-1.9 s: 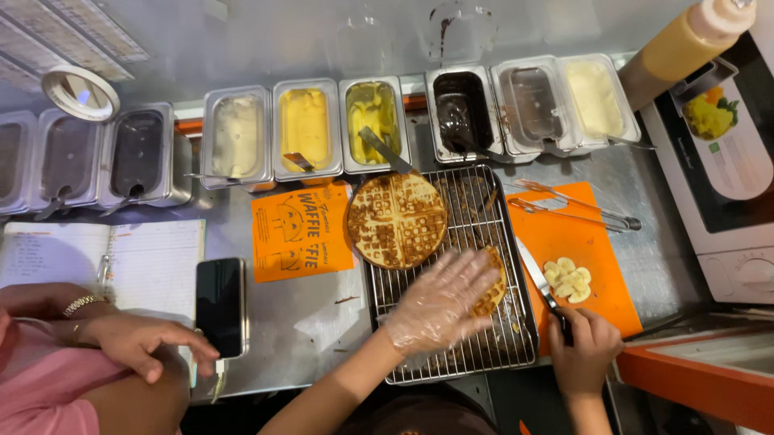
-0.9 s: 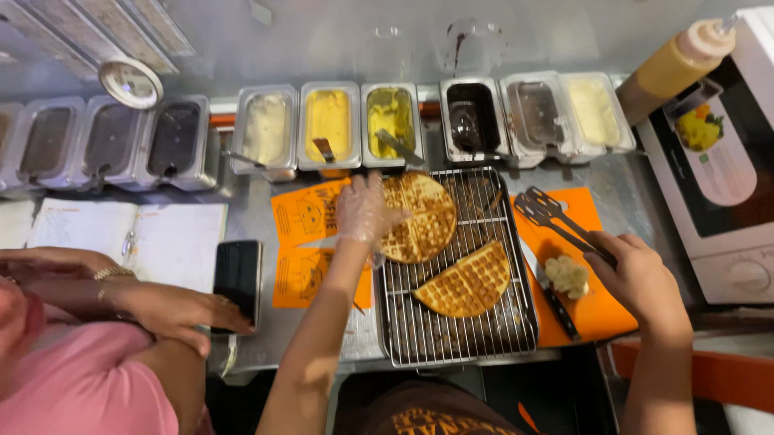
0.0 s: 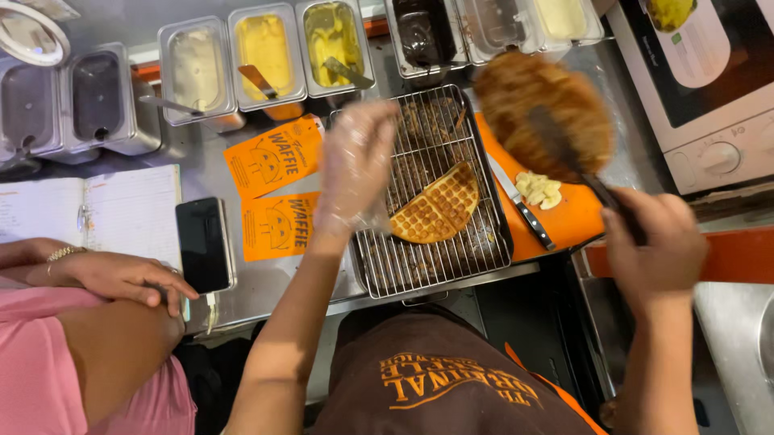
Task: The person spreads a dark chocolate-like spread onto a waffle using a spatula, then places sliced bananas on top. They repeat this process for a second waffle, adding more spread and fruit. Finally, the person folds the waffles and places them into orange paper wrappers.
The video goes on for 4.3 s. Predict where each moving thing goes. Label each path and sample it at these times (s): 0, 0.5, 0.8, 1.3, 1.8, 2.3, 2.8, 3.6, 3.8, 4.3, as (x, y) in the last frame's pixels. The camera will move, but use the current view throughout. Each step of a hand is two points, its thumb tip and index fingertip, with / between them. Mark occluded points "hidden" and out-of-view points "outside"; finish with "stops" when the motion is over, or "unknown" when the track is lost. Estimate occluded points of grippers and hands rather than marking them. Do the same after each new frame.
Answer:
round waffle: (543, 116) (573, 150) (547, 169) (417, 205) (411, 209) (423, 226) (421, 217) (422, 227) (419, 233) (414, 235)
folded half-moon waffle: (439, 208) (426, 177) (399, 118) (388, 126) stops
metal tongs: (583, 169) (591, 208) (570, 224) (508, 256) (503, 255) (531, 278) (519, 287) (545, 258) (522, 287) (513, 287)
left hand: (405, 129)/(410, 122) (434, 193)/(426, 157) (396, 130)/(383, 96) (404, 195)/(390, 173) (429, 210)/(405, 169) (433, 236)/(452, 195) (458, 236)/(477, 189) (455, 229)/(450, 182) (449, 232)/(457, 190) (441, 237)/(445, 190)
right hand: (600, 211)/(612, 194) (590, 254)/(602, 237) (572, 267)/(579, 249) (524, 292)/(524, 276) (536, 273)/(533, 254) (557, 295)/(561, 271) (548, 303)/(543, 279) (573, 280)/(569, 259) (564, 308)/(557, 285) (548, 301)/(539, 281)

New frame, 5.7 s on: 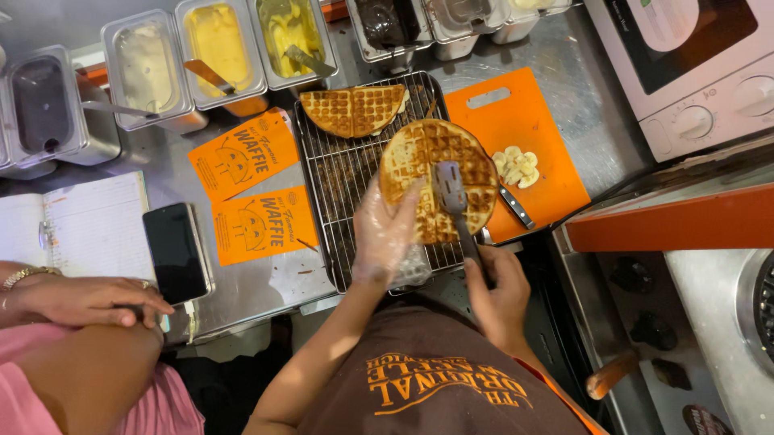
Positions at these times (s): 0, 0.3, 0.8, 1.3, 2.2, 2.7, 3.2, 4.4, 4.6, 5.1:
round waffle: (438, 181) (412, 173) (358, 179) (344, 189) (309, 150) (303, 14) (318, 11) (294, 11) (298, 12) (301, 20)
metal tongs: (461, 222) (445, 209) (402, 193) (517, 56) (558, 70) stops
chocolate-coated metal spatula: (404, 47) (404, 47) (404, 47) (404, 47) (417, 10) (436, 19) outside (409, 6) (409, 26) outside
left hand: (419, 191)/(413, 170) (384, 180)/(384, 166) (309, 176)/(342, 145) (357, 185)/(326, 165) (321, 140)/(286, 143) (234, 5)/outside outside outside outside outside
right hand: (469, 262)/(476, 250) (458, 249)/(467, 231) (428, 235)/(435, 212) (527, 96)/(545, 62) (435, 2)/(439, 0) outside/(471, 6) outside outside (422, 12)/(425, 10) outside

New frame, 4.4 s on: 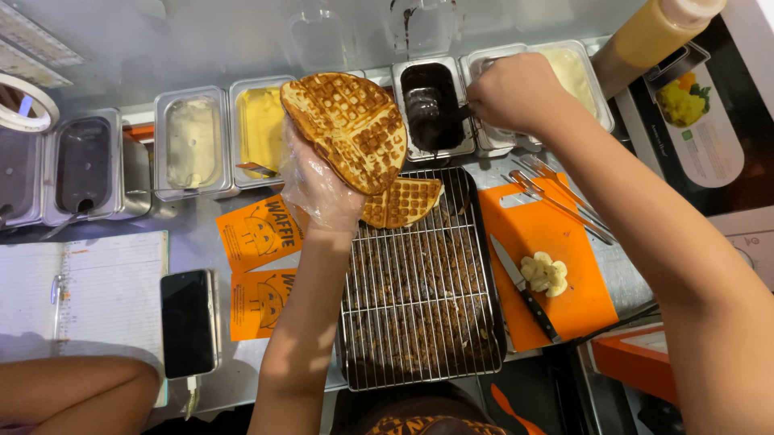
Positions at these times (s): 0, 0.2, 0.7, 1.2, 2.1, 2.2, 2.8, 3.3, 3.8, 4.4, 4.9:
round waffle: (346, 129) (349, 131) (351, 135) (400, 197) (424, 307) stops
chocolate-coated metal spatula: (455, 115) (453, 133) (468, 104) (468, 184) (483, 321) (480, 334) (484, 327) (479, 293) (471, 328) (494, 357) (493, 341)
left hand: (286, 118)/(326, 95) (291, 117)/(328, 96) (291, 119)/(324, 99) (393, 208)/(347, 157) (414, 284)/(417, 251) stops
right hand: (474, 106)/(482, 108) (469, 126)/(471, 122) (516, 105)/(510, 109) (530, 214)/(517, 196) (506, 344)/(502, 328) (504, 355)/(498, 338) (510, 359)/(509, 343) (499, 321)/(497, 306) (495, 359)/(490, 342) (534, 396)/(525, 380) (529, 364)/(517, 371)

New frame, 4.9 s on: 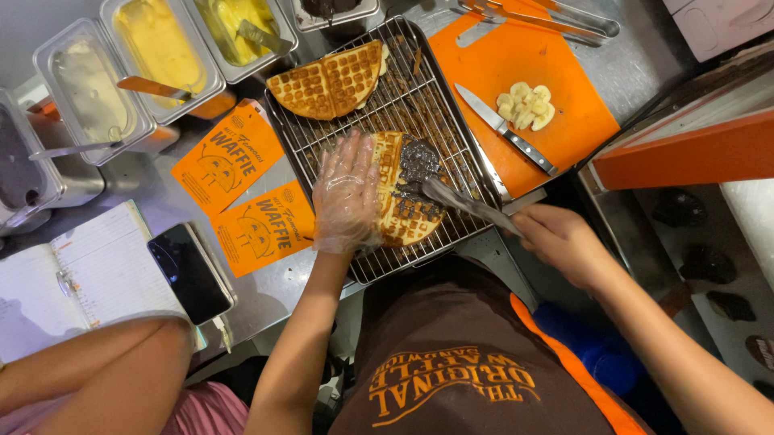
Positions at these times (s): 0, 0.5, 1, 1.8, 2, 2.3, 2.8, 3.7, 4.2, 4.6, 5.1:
chocolate-coated metal spatula: (472, 207) (448, 200) (458, 152) outside outside outside outside (451, 204) (432, 243) (459, 247) (466, 220)
right hand: (518, 220)/(508, 231) (484, 209)/(491, 223) (506, 171)/(512, 178) outside outside outside outside (494, 236)/(487, 216) (474, 272)/(460, 249) (506, 284)/(490, 262) (511, 265)/(495, 239)

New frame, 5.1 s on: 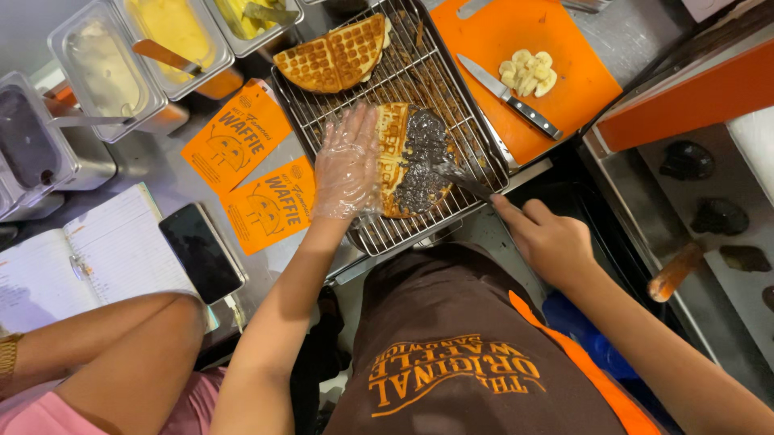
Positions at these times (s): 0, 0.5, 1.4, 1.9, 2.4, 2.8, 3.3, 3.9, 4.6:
round waffle: (397, 161) (391, 156) (394, 155) (394, 155) (393, 153) (394, 154) (391, 154) (388, 153) (382, 152)
chocolate-coated metal spatula: (466, 181) (457, 151) (434, 223) (474, 178) (442, 134) (436, 149) (485, 186) (456, 191) outside
left hand: (373, 140)/(372, 107) (370, 136)/(366, 101) (369, 136)/(366, 100) (369, 140)/(366, 99) (368, 134)/(364, 99) (368, 134)/(365, 100) (364, 138)/(362, 102) (363, 137)/(358, 100) (356, 131)/(353, 99)
right hand: (512, 224)/(496, 198) (508, 194)/(493, 169) (497, 254)/(462, 227) (522, 213)/(498, 186) (500, 168)/(473, 147) (491, 176)/(465, 152) (539, 223)/(520, 197) (516, 222)/(497, 194) outside

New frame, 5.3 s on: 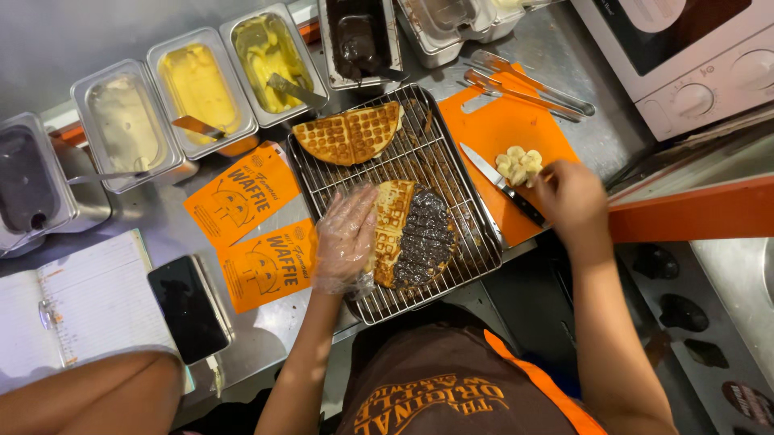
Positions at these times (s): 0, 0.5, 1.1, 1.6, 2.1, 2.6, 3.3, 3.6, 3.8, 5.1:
black-handled knife: (501, 182) (535, 219) (557, 234) (559, 236) (551, 252) (567, 251) (545, 254) (549, 238) (551, 233) (530, 245)
banana slice: hidden hidden hidden hidden (544, 187) (554, 119) (426, 204) hidden hidden (440, 213)
left hand: (372, 213)/(375, 190) (370, 191)/(383, 170) (540, 160)/(554, 149) (550, 166)/(565, 155) (527, 179)/(544, 180) (538, 128)/(542, 120) (424, 193)/(422, 194) (504, 152)/(504, 150) (535, 149)/(540, 149) (444, 192)/(449, 191)
right hand: (535, 179)/(545, 175) (544, 254)/(555, 238) (555, 261)/(561, 251) (558, 268)/(570, 255) (557, 283)/(564, 271) (567, 284)/(577, 273) (549, 281)/(555, 272) (551, 262)/(558, 250) (552, 259)/(560, 248) (539, 278)/(548, 261)

